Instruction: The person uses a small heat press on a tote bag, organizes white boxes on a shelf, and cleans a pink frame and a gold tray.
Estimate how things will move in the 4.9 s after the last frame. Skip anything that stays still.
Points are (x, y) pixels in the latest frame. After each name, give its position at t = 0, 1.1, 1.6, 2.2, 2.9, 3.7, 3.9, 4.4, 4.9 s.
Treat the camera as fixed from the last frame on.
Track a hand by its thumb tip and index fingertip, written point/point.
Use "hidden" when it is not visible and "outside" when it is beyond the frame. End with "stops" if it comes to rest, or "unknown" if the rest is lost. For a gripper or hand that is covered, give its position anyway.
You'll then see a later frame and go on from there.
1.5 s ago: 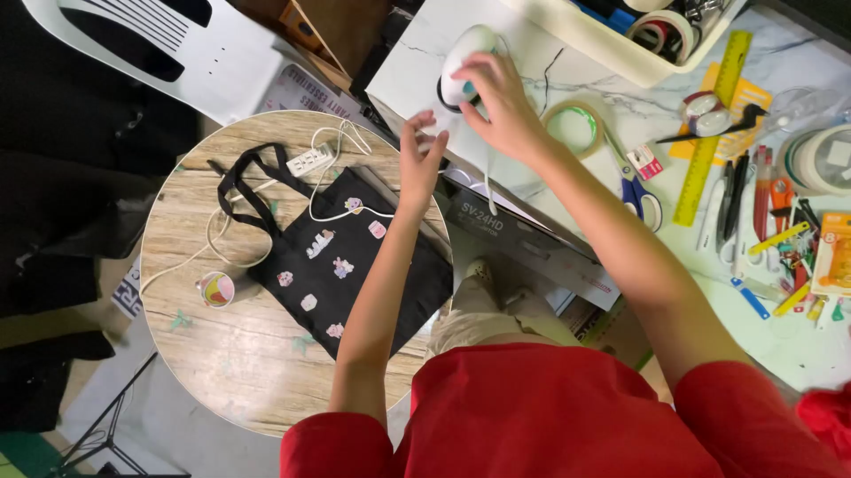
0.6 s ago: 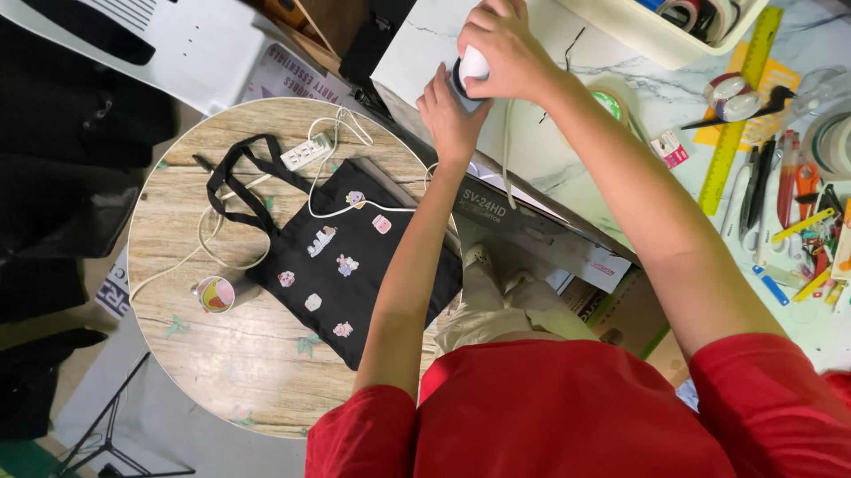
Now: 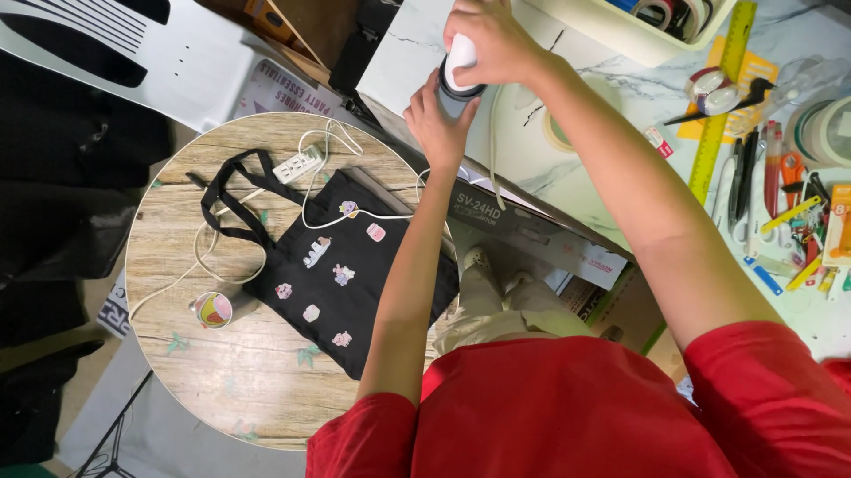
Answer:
right hand: (460, 75)/(457, 47) (462, 60)/(453, 32) stops

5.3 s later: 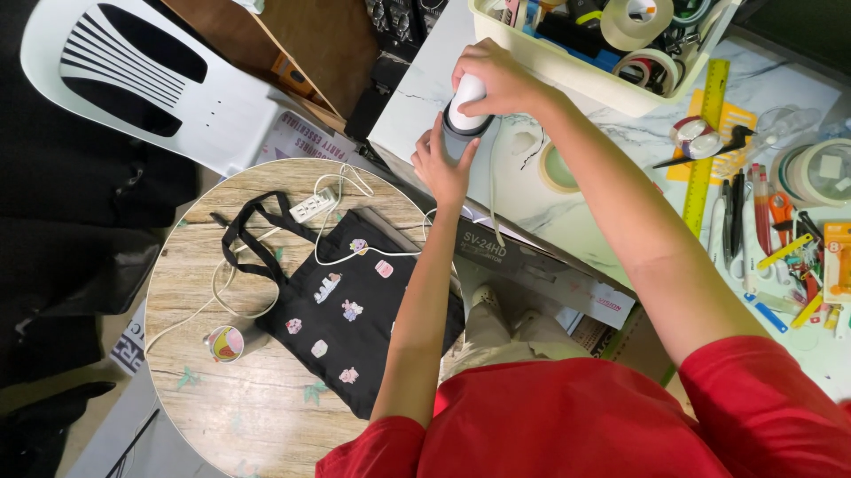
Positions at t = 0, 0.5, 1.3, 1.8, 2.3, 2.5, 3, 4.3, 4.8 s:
small white and teal heat press: (468, 104) (469, 116) (496, 147) stops
left hand: (480, 142)/(440, 115) (479, 151)/(445, 122) (700, 314)/(713, 300) outside outside outside outside outside unknown
right hand: (466, 114)/(461, 91) (463, 129)/(460, 108) (735, 329)/(757, 304) outside outside outside outside outside outside

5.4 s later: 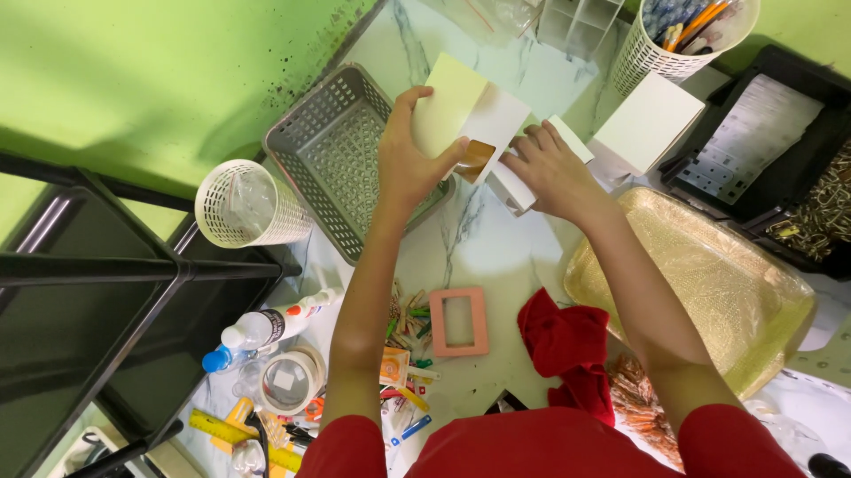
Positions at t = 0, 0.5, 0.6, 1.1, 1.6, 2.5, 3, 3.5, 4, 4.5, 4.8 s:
white box with gold window: (468, 117) (449, 141) (442, 157) (362, 296) (169, 393) (130, 398) (105, 385) stops
white box with gray window: (539, 165) (515, 176) (498, 171) (498, 171) (498, 171) (498, 171) (498, 171) (498, 171) (498, 171) (493, 166) (451, 190)
left hand: (464, 141)/(428, 91) (430, 166)/(393, 122) (425, 194)/(385, 147) (310, 416)/(268, 370) outside (72, 447)/(17, 455) (83, 466)/(64, 458) (355, 301)/(352, 285) (498, 209)/(483, 157) (477, 206)/(454, 165) (433, 224)/(418, 198)
right hand: (525, 198)/(502, 156) (499, 214)/(514, 162) (484, 209)/(504, 154) (354, 379)/(312, 288) outside/(90, 435) (88, 433)/(43, 412) (120, 454)/(70, 431) (368, 298)/(355, 264) (500, 209)/(541, 149) (482, 202)/(508, 156) (449, 230)/(464, 180)

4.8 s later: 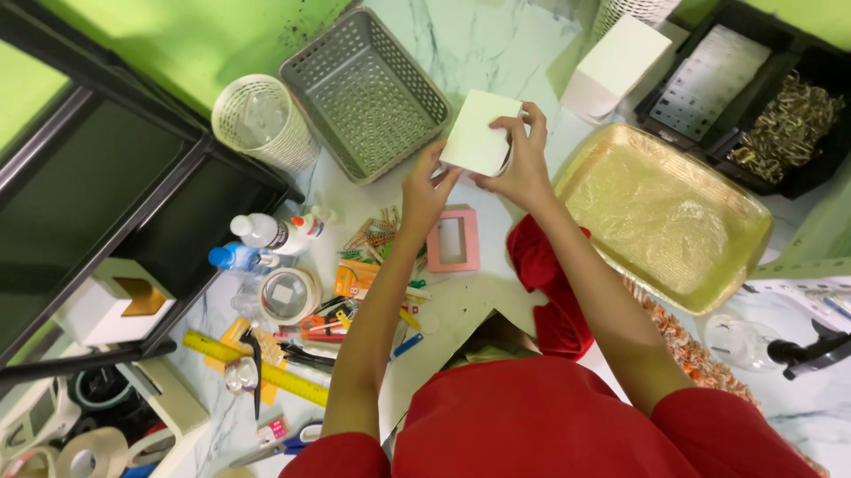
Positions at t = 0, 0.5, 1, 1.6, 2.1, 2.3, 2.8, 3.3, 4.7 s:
white box with gray window: (481, 134) (340, 191) (225, 313) (147, 312) (175, 274) (178, 274) (173, 265) (167, 274) (167, 274)
white box with clear window: (617, 68) (617, 68) hidden hidden hidden hidden hidden hidden (638, 42)
left hand: (460, 170)/(447, 141) (353, 269)/(318, 236) (221, 388)/(177, 392) (113, 366)/(69, 374) (121, 319)/(75, 319) (109, 334)/(71, 320) (96, 321)/(66, 310) (177, 307)/(166, 305) (608, 78)/(603, 40)
right hand: (475, 177)/(497, 125) (334, 255)/(325, 203) (222, 407)/(169, 374) (127, 377)/(69, 370) (128, 305)/(84, 311) (120, 307)/(83, 311) (118, 296)/(77, 298) (194, 312)/(148, 297) (634, 71)/(658, 61)

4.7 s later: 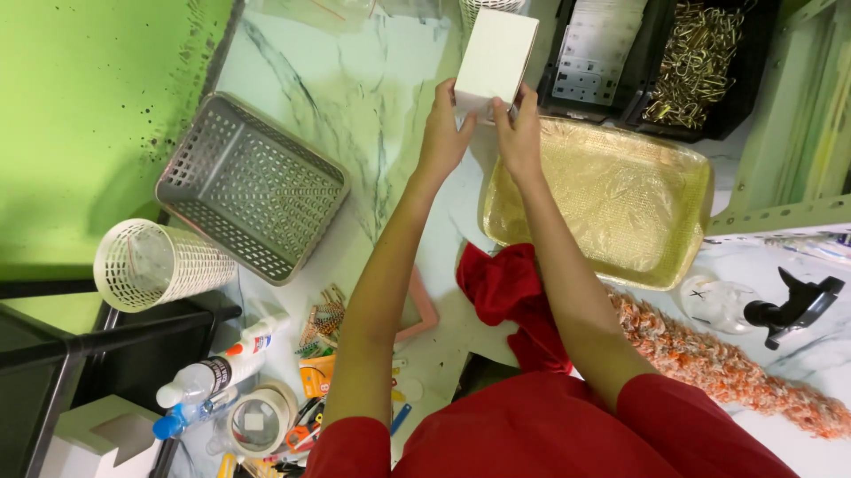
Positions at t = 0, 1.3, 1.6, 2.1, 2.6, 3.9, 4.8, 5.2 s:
white box with clear window: (495, 64) (251, 412) (205, 457) (176, 428) (187, 404) (152, 369) (149, 373) (152, 357)
left hand: (475, 112)/(455, 80) outside outside outside outside outside outside outside
right hand: (494, 100)/(515, 81) outside outside outside outside outside outside outside

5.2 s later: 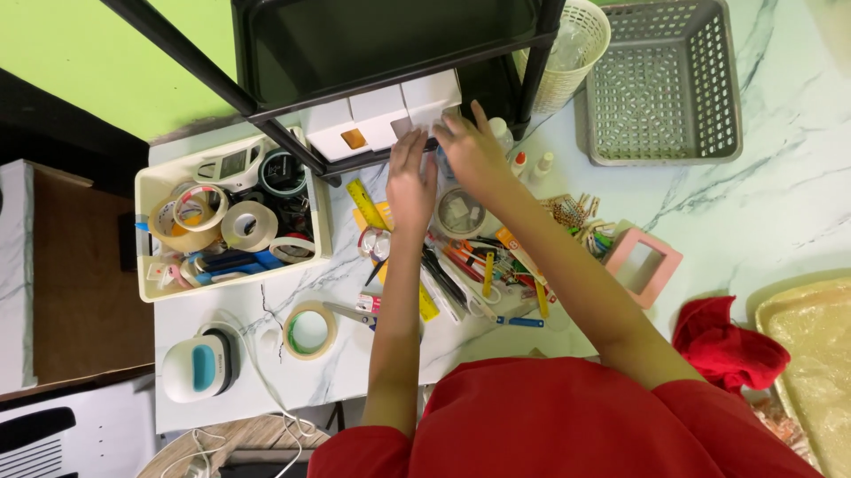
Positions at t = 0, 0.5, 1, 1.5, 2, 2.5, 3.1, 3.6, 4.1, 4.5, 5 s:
white box with gold window: (335, 129) (340, 121) (333, 122) (335, 116) (352, 104) stops
white box with gray window: (383, 116) (386, 109) (390, 111) (392, 106) (400, 93) stops
red cloth: (727, 345) (727, 345) (727, 345) (727, 345) (727, 345) (727, 345) (727, 345) (727, 345) (727, 345) (757, 398) (826, 425)
left hand: (430, 155)/(424, 133) (366, 138)/(351, 106) (356, 123)/(354, 107) (355, 117)/(355, 109) (370, 128)/(370, 119) (536, 184)/(539, 169) (737, 213)/(760, 174) (759, 189)/(779, 152) (807, 282)/(826, 246) (835, 412)/outside (811, 368)/(839, 351)
right hand: (450, 147)/(438, 127) (391, 159)/(373, 134) (385, 142)/(368, 110) (387, 139)/(371, 109) (400, 163)/(380, 124) (557, 204)/(551, 178) (763, 257)/(780, 231) (805, 234)/(823, 208) (835, 320)/outside (830, 423)/outside outside

